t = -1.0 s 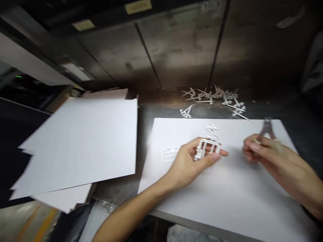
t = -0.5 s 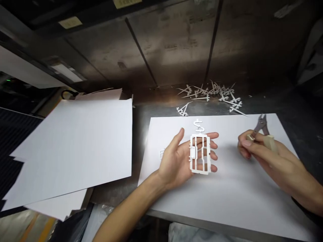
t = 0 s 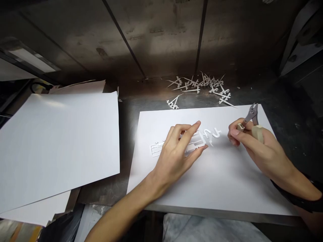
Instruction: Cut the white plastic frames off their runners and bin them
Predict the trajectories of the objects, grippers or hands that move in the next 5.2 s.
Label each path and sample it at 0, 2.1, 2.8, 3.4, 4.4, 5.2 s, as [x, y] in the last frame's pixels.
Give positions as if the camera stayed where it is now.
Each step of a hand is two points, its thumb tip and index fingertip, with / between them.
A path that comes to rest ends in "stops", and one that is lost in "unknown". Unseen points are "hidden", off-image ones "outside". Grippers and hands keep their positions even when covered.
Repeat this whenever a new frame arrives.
side cutters with cream handles: [252, 120] hidden [228, 159] [228, 159] [229, 159] hidden
white plastic frame: [192, 141] [194, 152] stops
white S-shaped plastic runner: [212, 135] [188, 152] [189, 153] [185, 158] [197, 157] [188, 157]
left hand: [204, 147]/[202, 124] [208, 158]/[208, 170] [208, 156]/[208, 169] [207, 162]/[205, 170] [204, 160]/[207, 161] [209, 163]/[205, 169]

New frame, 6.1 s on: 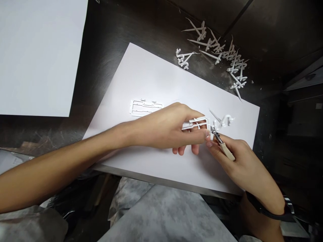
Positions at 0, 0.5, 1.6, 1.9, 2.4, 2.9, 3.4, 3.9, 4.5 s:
side cutters with cream handles: [222, 144] [223, 146] [234, 135] [238, 127] [232, 126] [190, 127] [151, 102] [161, 107] outside
white plastic frame: [196, 125] [197, 126] [196, 120] [209, 116] [212, 108] [182, 52] hidden hidden [164, 91]
white S-shaped plastic runner: [223, 122] [225, 123] [223, 115] [219, 90] stops
left hand: [211, 137]/[200, 148] [212, 139]/[203, 149] [214, 132]/[209, 139] [223, 129]/[240, 130] [224, 113]/[240, 108] unknown
right hand: [204, 144]/[222, 156] [207, 149]/[221, 158] [218, 135]/[227, 149] [223, 127]/[226, 138] [221, 126]/[227, 136] [199, 128]/[189, 125] [158, 102]/[150, 103] [165, 107]/[158, 106] outside/[305, 133]

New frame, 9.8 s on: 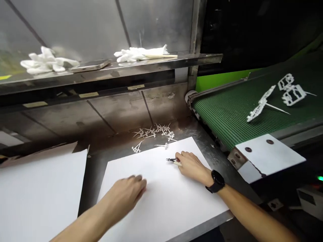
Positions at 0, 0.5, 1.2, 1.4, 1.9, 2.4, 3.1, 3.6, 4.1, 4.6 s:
side cutters with cream handles: [175, 161] [176, 148] [172, 152] [170, 153] [176, 154] [180, 152] stops
white S-shaped plastic runner: [163, 146] [168, 131] [169, 133] stops
pair of white plastic frames joined by a runner: [261, 104] [261, 104] [257, 95] [223, 83] [151, 145] [147, 154] stops
left hand: [143, 191]/[142, 197] [169, 129]/[167, 129] [254, 102]/[250, 101] [224, 103]/[217, 110] [157, 168]/[157, 155] [140, 159]/[157, 161] [139, 162]/[155, 159] [140, 163]/[156, 160] [141, 163]/[158, 159] [145, 162]/[154, 164]
right hand: [178, 163]/[177, 162] [178, 155]/[178, 152] unknown

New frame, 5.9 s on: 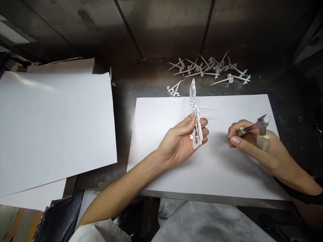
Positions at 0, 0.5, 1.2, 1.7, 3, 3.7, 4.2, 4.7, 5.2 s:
side cutters with cream handles: [258, 128] [254, 124] [253, 125] [255, 125] [250, 126] [251, 126] [251, 126] [254, 125] [256, 124]
pair of white plastic frames joined by a runner: [195, 110] [201, 110] [200, 110] [186, 110] [190, 112] [191, 113] [193, 113] [195, 113] [192, 114]
left hand: [200, 120]/[198, 120] [198, 130]/[199, 136] [198, 128]/[196, 131] [192, 128]/[183, 138] [193, 125]/[184, 142] [189, 113]/[187, 142] [193, 112]/[191, 144] [192, 110]/[204, 140] [186, 113]/[206, 134]
right hand: [230, 137]/[229, 141] [233, 128]/[230, 135] [232, 128]/[231, 136] [232, 130]/[231, 137] [231, 128]/[230, 138] [233, 129]/[230, 139] [232, 130]/[229, 138] stops

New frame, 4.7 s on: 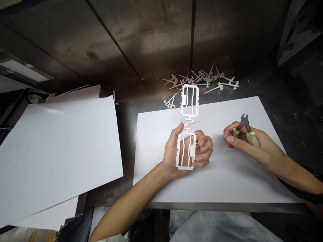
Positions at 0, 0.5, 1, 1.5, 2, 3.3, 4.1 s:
side cutters with cream handles: [246, 128] [247, 128] [249, 141] [268, 146] [273, 159] [228, 143] [228, 147]
pair of white plastic frames joined by a runner: [189, 124] [187, 124] [188, 124] [193, 127] [188, 127] [201, 124] [213, 132]
left hand: [186, 121]/[199, 148] [182, 123]/[200, 142] [199, 126]/[200, 133] [214, 137]/[210, 137] [212, 137]/[208, 132] [200, 141]/[201, 140] [206, 148]/[212, 155]
right hand: [226, 136]/[226, 140] [226, 138]/[226, 140] [225, 153]/[224, 154] [228, 154]/[229, 151] [227, 153]/[228, 151] [220, 148]/[234, 152] [220, 157]/[230, 161]

